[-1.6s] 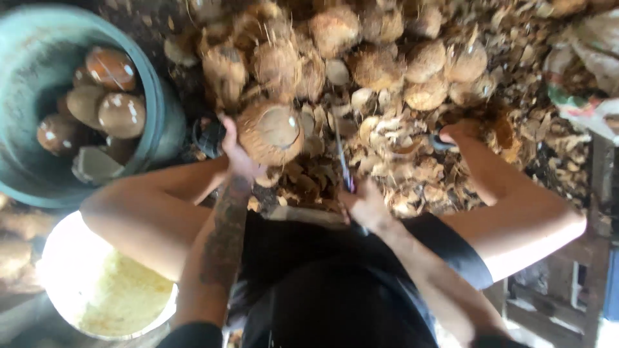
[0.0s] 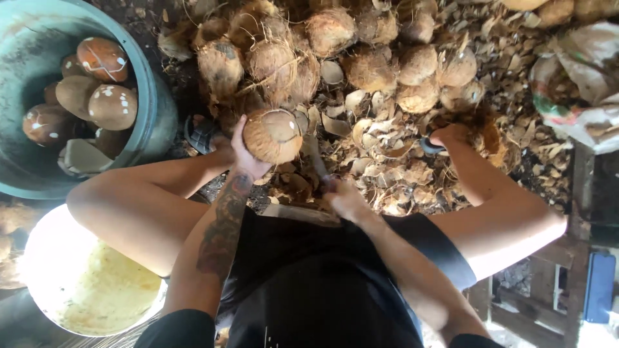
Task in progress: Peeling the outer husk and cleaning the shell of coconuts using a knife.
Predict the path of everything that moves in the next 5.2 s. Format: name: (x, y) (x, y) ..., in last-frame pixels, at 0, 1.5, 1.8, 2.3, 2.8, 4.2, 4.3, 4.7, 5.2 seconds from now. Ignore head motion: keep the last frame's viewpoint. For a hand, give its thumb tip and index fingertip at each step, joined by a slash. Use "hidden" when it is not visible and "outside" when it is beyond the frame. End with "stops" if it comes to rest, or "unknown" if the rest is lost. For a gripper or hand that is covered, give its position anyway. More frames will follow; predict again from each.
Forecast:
brown partly shelled coconut: (272, 136) (279, 136) (281, 140) (285, 139) (277, 136) (277, 131) (277, 137) (286, 133) (276, 132)
large knife with purple handle: (318, 162) (331, 155) (427, 218) (387, 156) (342, 163) (393, 160) (428, 209) (326, 175) (318, 168)
left hand: (248, 110)/(272, 111) (260, 115)/(277, 110) (268, 127)/(274, 128) (266, 122)/(279, 121) (250, 123)/(278, 119) (258, 112)/(273, 102) (262, 115)/(277, 107) (260, 97)/(275, 109) (256, 112)/(274, 107)
right hand: (327, 202)/(330, 203) (329, 205)/(336, 213) (332, 213)/(333, 217) (346, 204)/(347, 207) (341, 200)/(342, 208) (342, 212)/(341, 214) (332, 209)/(334, 204) (329, 227)/(328, 226) (329, 205)/(331, 203)

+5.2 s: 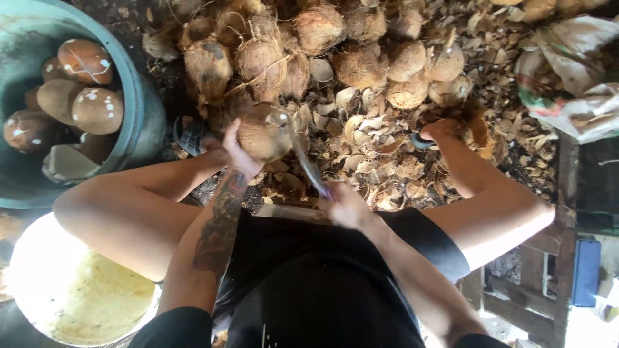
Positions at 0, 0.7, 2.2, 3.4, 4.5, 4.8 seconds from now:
brown partly shelled coconut: (265, 132) (272, 136) (277, 137) (267, 132) (273, 137) (269, 131)
large knife with purple handle: (309, 168) (322, 175) (362, 167) (344, 161) (322, 174) (329, 159)
left hand: (245, 112)/(263, 107) (250, 112)/(267, 113) (254, 108)/(271, 111) (242, 104)/(266, 103) (252, 117)/(257, 120) (239, 109)/(261, 107)
right hand: (321, 205)/(323, 202) (319, 205)/(321, 211) (340, 198)/(340, 204) (336, 201)/(337, 212) (314, 202)/(317, 207) (328, 190)/(326, 193)

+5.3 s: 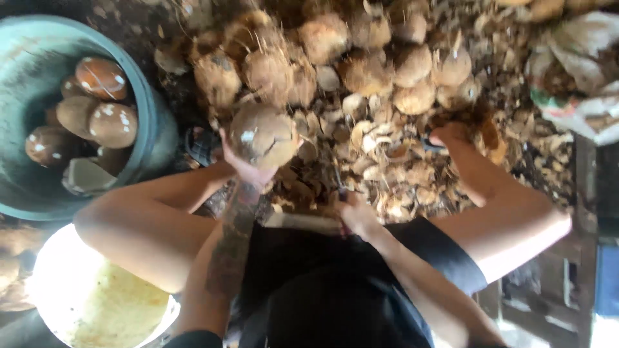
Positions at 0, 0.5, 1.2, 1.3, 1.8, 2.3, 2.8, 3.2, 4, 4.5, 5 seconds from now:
brown partly shelled coconut: (263, 136) (273, 143) (273, 140) (274, 139) (279, 142) (275, 142) (275, 148) (281, 142) (294, 159) (281, 141) (282, 146)
large knife with purple handle: (339, 184) (310, 174) (336, 181) (349, 178) (331, 182) (319, 180) (373, 191) (341, 160) (392, 163) (354, 164) (337, 174)
left hand: (242, 120)/(256, 100) (251, 127)/(268, 129) (241, 123)/(266, 119) (238, 118)/(266, 114) (255, 118)/(270, 124) (252, 123)/(269, 122) (254, 127)/(270, 132) (242, 124)/(281, 108) (286, 130)/(270, 135) (270, 122)/(279, 119) (262, 130)/(277, 123)
right hand: (330, 209)/(335, 215) (317, 208)/(319, 202) (331, 204)/(331, 202) (339, 198)/(336, 201) (325, 208)/(329, 204) (324, 211)/(325, 203) (331, 218)/(330, 200) (343, 199)/(340, 194) (347, 216)/(344, 204) (343, 195)/(344, 206) (329, 207)/(335, 214)

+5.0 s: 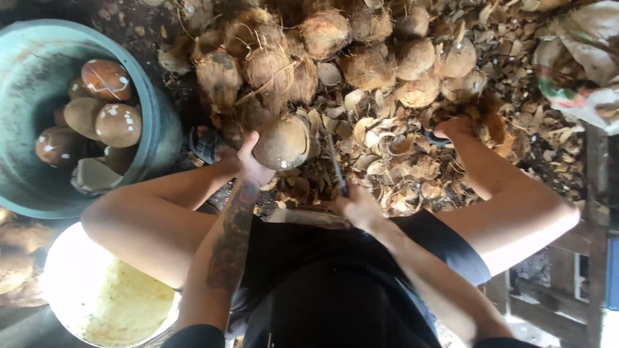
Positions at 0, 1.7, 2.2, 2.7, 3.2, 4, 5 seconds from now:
brown partly shelled coconut: (282, 142) (275, 134) (286, 140) (276, 138) (288, 124) (274, 138) (277, 145)
large knife with purple handle: (338, 169) (329, 183) (350, 209) (426, 188) (323, 169) (338, 166) (335, 181)
left hand: (262, 126)/(277, 119) (245, 125)/(259, 113) (278, 126)/(275, 123) (268, 119)/(262, 110) (264, 122)/(268, 110) (246, 118)/(266, 111) (259, 124)/(276, 125)
right hand: (330, 202)/(336, 210) (325, 205)/(327, 211) (321, 209)/(324, 205) (339, 213)/(347, 214) (318, 201)/(321, 201) (337, 201)/(337, 208) (329, 209)/(332, 209)

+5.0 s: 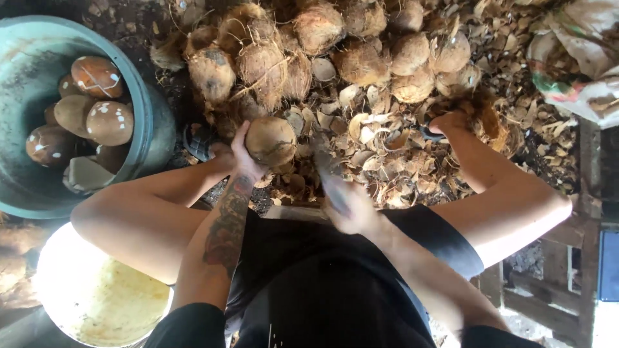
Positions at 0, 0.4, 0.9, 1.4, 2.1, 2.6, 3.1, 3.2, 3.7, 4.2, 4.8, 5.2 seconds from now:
brown partly shelled coconut: (270, 141) (278, 135) (275, 142) (279, 135) (276, 141) (271, 140) (273, 136) (271, 138) (271, 135) (273, 143) (284, 152) (278, 144)
large knife with purple handle: (328, 176) (322, 168) (333, 165) (317, 166) (328, 168) (318, 163) (383, 208) (313, 158) (357, 206) (446, 211) (366, 183) (344, 148)
left hand: (251, 120)/(269, 121) (251, 112)/(266, 113) (242, 117)/(268, 104) (258, 115)/(267, 114) (260, 118)/(273, 118) (251, 118)/(268, 120) (248, 121)/(267, 125) (249, 115)/(269, 116) (247, 119)/(269, 120) (252, 121)/(268, 120) (270, 135)/(277, 136) (272, 115)/(283, 119)
right hand: (323, 204)/(326, 204) (321, 224)/(325, 228) (337, 206)/(339, 208) (330, 199)/(332, 206) (332, 203)/(329, 201) (328, 198)/(327, 194) (326, 199)/(326, 188) (330, 200)/(330, 191) (329, 205)/(335, 208) (335, 210)/(342, 212) (334, 210)/(337, 209) (341, 194)/(344, 205)

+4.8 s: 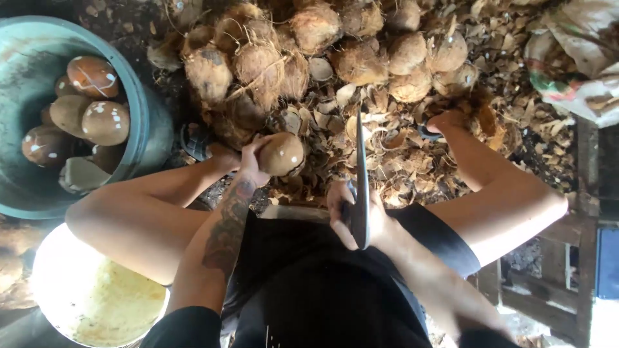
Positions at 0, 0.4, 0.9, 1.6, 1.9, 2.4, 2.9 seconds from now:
large knife with purple handle: (361, 184) (339, 149) (320, 167) (324, 181) (319, 166) (307, 170) (317, 160)
left hand: (266, 136)/(273, 137) (267, 117)/(278, 121) (280, 134)/(282, 137) (273, 134)/(281, 123) (277, 141)/(282, 129) (281, 133)/(283, 130) (270, 126)/(276, 119)
right hand: (330, 211)/(333, 210) (336, 195)/(339, 206) (336, 200)/(336, 199) (331, 202)/(329, 197) (335, 201)/(335, 198) (321, 207)/(327, 205) (333, 197)/(331, 188)

